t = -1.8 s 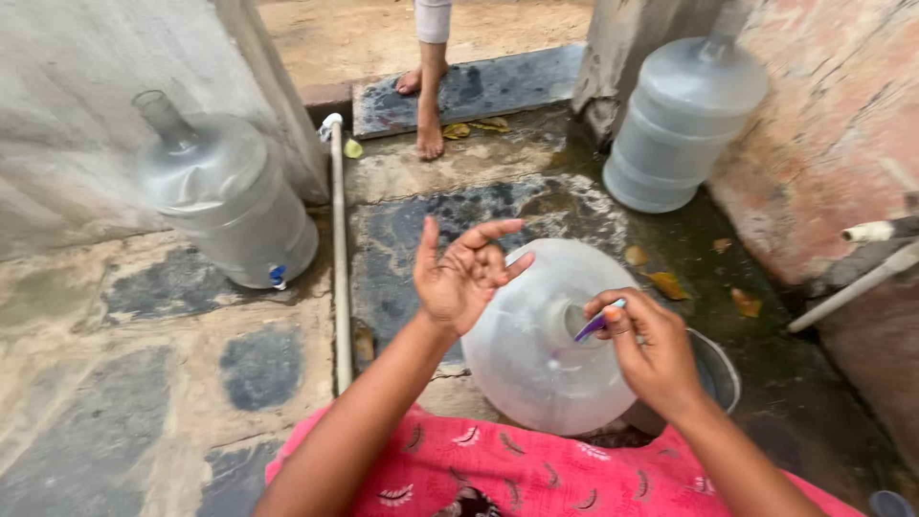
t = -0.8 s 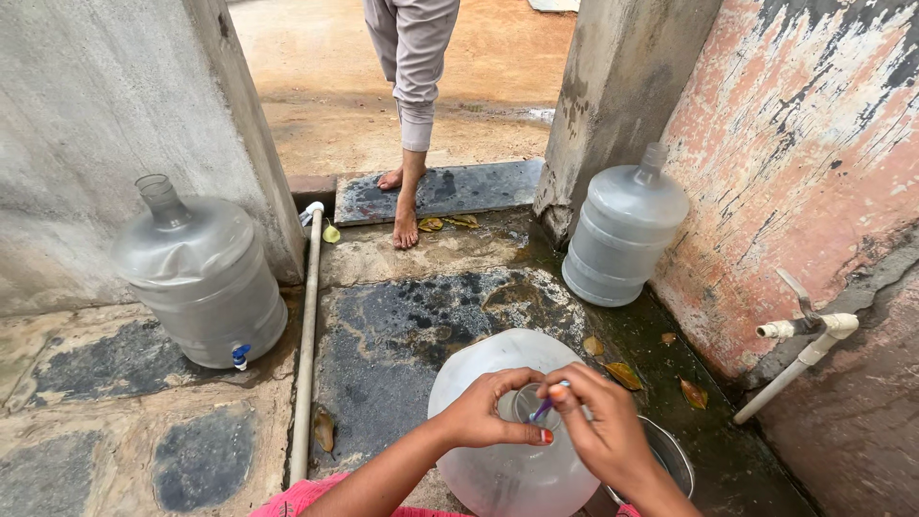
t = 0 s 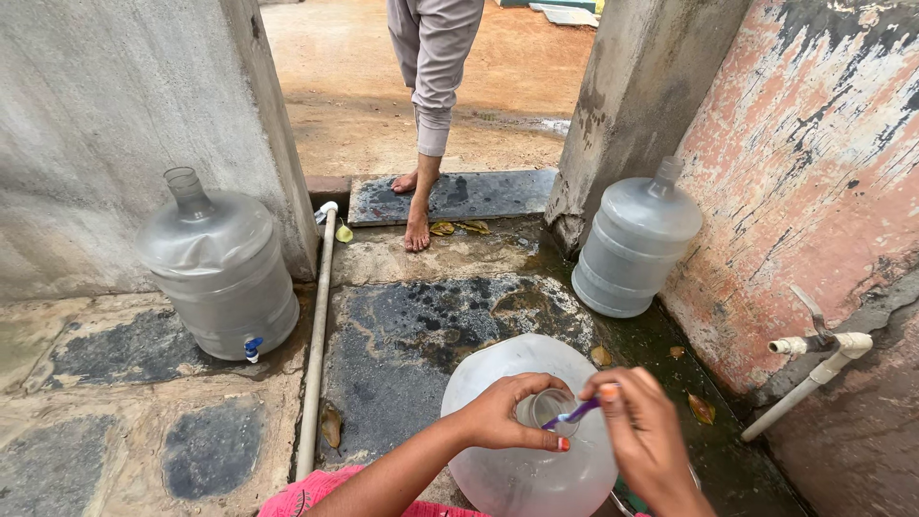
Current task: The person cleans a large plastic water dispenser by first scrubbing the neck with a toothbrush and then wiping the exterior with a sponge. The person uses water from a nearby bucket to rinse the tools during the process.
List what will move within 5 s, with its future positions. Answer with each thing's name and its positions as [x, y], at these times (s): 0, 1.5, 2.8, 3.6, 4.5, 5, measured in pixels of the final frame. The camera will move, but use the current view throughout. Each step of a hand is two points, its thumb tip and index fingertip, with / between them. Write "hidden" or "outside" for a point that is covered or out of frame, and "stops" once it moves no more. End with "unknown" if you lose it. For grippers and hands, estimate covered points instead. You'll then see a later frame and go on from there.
large translucent plastic water jug: [528, 428] [544, 366] [513, 365] [516, 390] [470, 378] [474, 385]
purple and blue toothbrush: [574, 414] [587, 379] [557, 364] [544, 389] [522, 376] [513, 377]
left hand: [560, 450]/[566, 401] [592, 416]/[586, 368] [529, 395]/[538, 367] [548, 416]/[551, 381] [505, 405]/[515, 371] [505, 404]/[512, 371]
right hand: [604, 386]/[590, 400] [594, 341]/[586, 363] [582, 342]/[568, 353] [550, 364]/[544, 380] [554, 359]/[542, 369] [538, 358]/[527, 369]

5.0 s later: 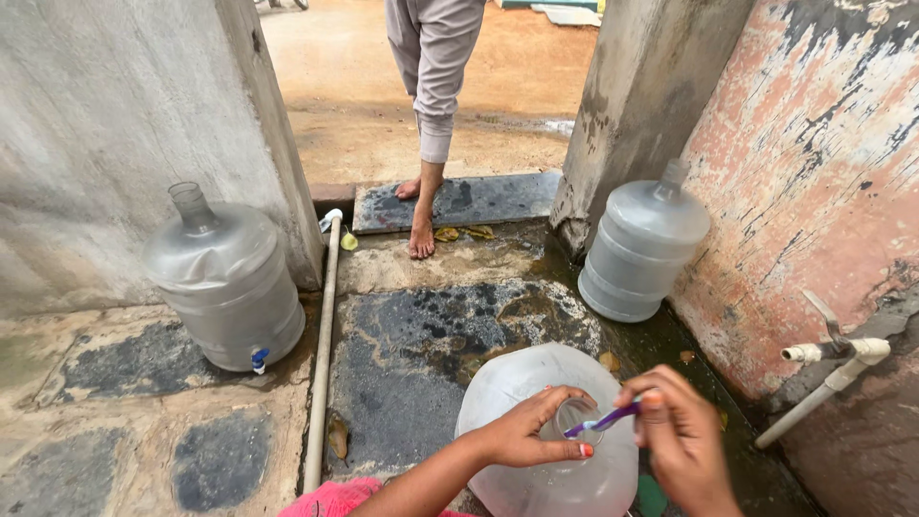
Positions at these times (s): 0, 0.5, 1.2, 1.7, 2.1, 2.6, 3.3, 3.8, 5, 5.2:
large translucent plastic water jug: [546, 434] [547, 435] [546, 435] [526, 425] [526, 431] [528, 436] [522, 444] [522, 444] [498, 415] [483, 405]
purple and blue toothbrush: [605, 419] [583, 421] [605, 421] [573, 405] [569, 414] [586, 424] [563, 431] [570, 432] [533, 396] [518, 381]
left hand: [585, 456]/[586, 402] [589, 479]/[578, 404] [579, 475]/[585, 415] [576, 445]/[575, 404] [576, 456]/[576, 410] [578, 457]/[578, 409] [578, 465]/[568, 423] [576, 472]/[574, 421] [540, 439]/[550, 393] [517, 427]/[529, 387]
right hand: [647, 390]/[624, 405] [598, 388]/[586, 404] [650, 387]/[625, 400] [595, 373]/[579, 387] [582, 383]/[570, 401] [621, 398]/[604, 414] [568, 398]/[564, 422] [587, 402]/[580, 420] [550, 370]/[547, 390] [544, 353]/[538, 377]

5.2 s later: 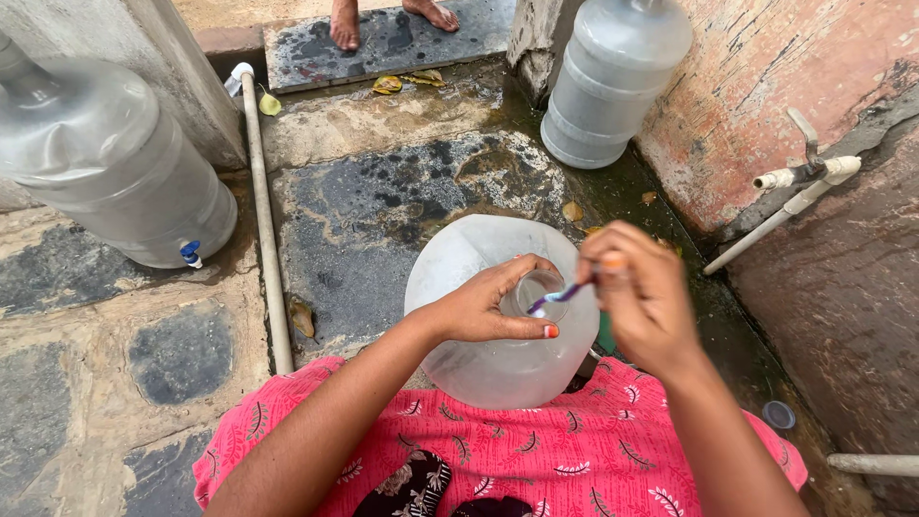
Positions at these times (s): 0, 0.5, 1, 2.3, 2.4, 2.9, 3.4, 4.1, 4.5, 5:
large translucent plastic water jug: [501, 313] [464, 307] [445, 293] [400, 261] [396, 258] [389, 266] [362, 251] [350, 254] [317, 226] [298, 174]
purple and blue toothbrush: [563, 294] [503, 298] [470, 286] [435, 232] [443, 227] [403, 244] [385, 213] [354, 228] [330, 200] [449, 211]
left hand: [550, 338]/[556, 283] [509, 339]/[521, 287] [487, 309]/[476, 259] [419, 279]/[425, 224] [414, 276]/[423, 225] [409, 295]/[420, 229] [381, 268]/[385, 215] [363, 276]/[373, 226] [330, 242]/[337, 199] [303, 152]/[311, 144]
right hand: [606, 256]/[586, 282] [502, 260]/[506, 281] [464, 254]/[471, 270] [463, 188]/[455, 210] [472, 186]/[462, 205] [393, 231]/[401, 232] [412, 184]/[399, 201] [360, 189]/[364, 210] [343, 174]/[341, 185] [452, 173]/[452, 189]

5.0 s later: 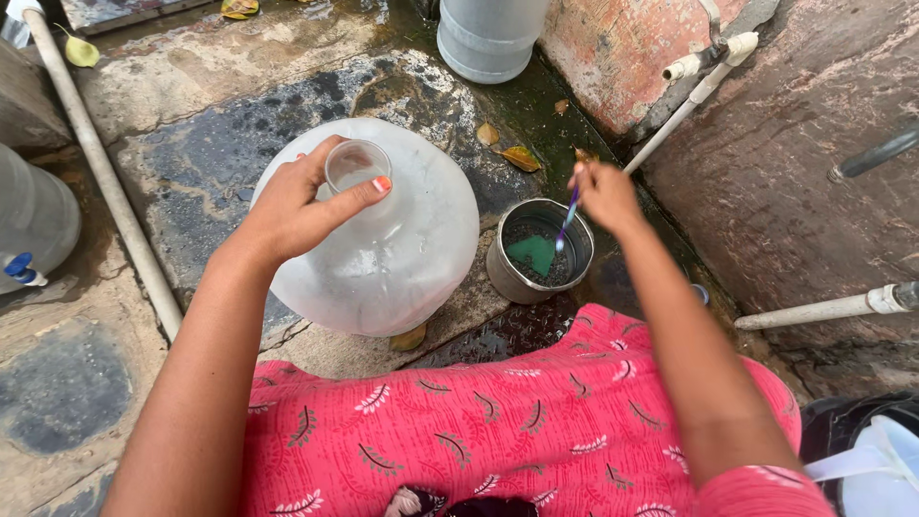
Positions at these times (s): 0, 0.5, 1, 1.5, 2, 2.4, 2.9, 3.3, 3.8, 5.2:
large translucent plastic water jug: [366, 230] [382, 117] [487, 251] [510, 296] [450, 322] [395, 374] [368, 384] [394, 370] [369, 345] [415, 320]
purple and blue toothbrush: [569, 215] [614, 283] stops
green scrub sponge: [533, 254] [508, 200] [601, 273] [630, 294] [500, 262] [437, 293] [306, 438] [376, 243] [345, 309] [463, 296]
left hand: [381, 190]/[364, 161] [394, 85]/[381, 77] [493, 209]/[471, 188] [566, 257]/[517, 203] [504, 232]/[453, 192] [370, 300]/[353, 279] [248, 328]/[235, 322] [315, 297]/[305, 293] [265, 261]/[256, 258] [345, 219]/[332, 216]
right hand: [570, 157]/[565, 180] [517, 183]/[518, 174] [585, 257]/[580, 261] [614, 269]/[609, 269] [495, 292]/[503, 268] [450, 297]/[438, 267] [314, 472]/[280, 439] [383, 232]/[370, 203] [364, 314]/[329, 283] [480, 334]/[444, 283]

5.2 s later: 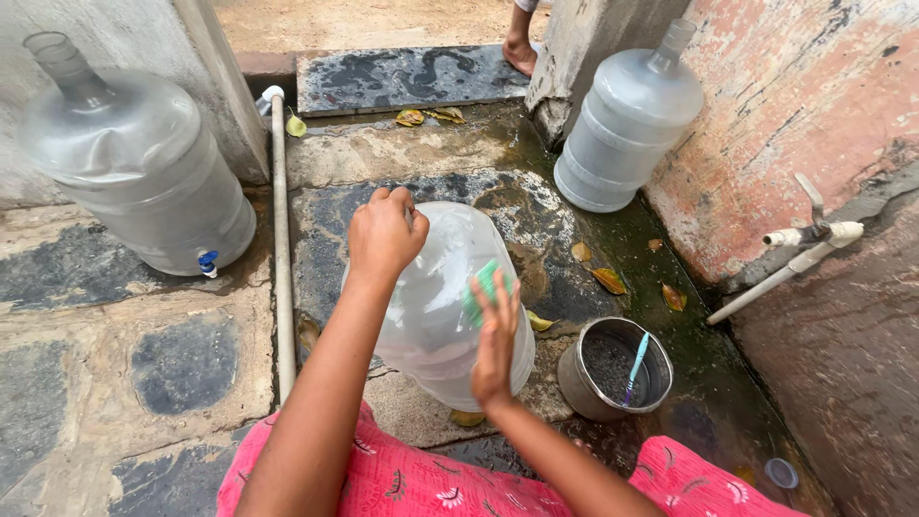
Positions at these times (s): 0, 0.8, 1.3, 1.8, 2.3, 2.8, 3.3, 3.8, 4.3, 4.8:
large translucent plastic water jug: [442, 307] [437, 319] [413, 307] [405, 298] [409, 295] [418, 309] [416, 309] [419, 305] [411, 294] [404, 296]
green scrub sponge: [484, 292] [506, 274] [518, 310] [454, 274] [530, 357] [527, 315] [481, 292] [537, 363] [474, 276] [508, 305]
left hand: [416, 213]/[408, 210] [403, 242]/[379, 229] [353, 240]/[333, 232] [335, 243]/[315, 238] [344, 241]/[324, 236] [345, 245]/[327, 246] [347, 241]/[328, 240] [348, 238]/[336, 237] [348, 234]/[331, 231] [342, 240]/[323, 236]
right hand: [489, 324]/[473, 283] [536, 265]/[520, 253] [534, 292]/[523, 291] [470, 288]/[462, 255] [556, 306]/[517, 336] [558, 291]/[551, 300] [476, 315]/[485, 285] [564, 331]/[549, 348] [493, 284]/[484, 266] [497, 316]/[511, 298]

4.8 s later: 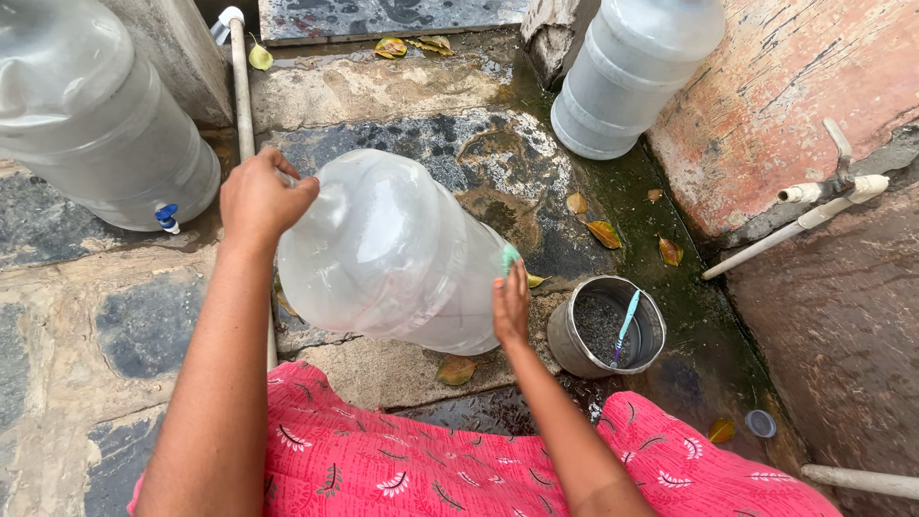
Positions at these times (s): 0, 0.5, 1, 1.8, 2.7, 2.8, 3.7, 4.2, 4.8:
large translucent plastic water jug: [393, 253] [415, 249] [421, 245] [436, 247] [417, 231] [420, 230] [400, 235] [392, 244] [377, 246]
green scrub sponge: [510, 260] [458, 241] [448, 245] [420, 281] [474, 269] [461, 287] [459, 212] [470, 222] [465, 201]
left hand: [317, 186]/[292, 181] [354, 178]/[312, 160] [375, 173]/[344, 154] [424, 174]/[385, 152] [434, 171]/[402, 148] [440, 170]/[408, 146] [337, 156]/[308, 145] [346, 175]/[322, 156] [324, 186]/[296, 165]
right hand: [499, 273]/[513, 252] [426, 308]/[452, 245] [407, 324]/[443, 253] [374, 354]/[382, 283] [442, 319]/[471, 268] [418, 340]/[436, 287] [447, 268]/[448, 218] [451, 271]/[472, 217] [508, 225]/[477, 186]

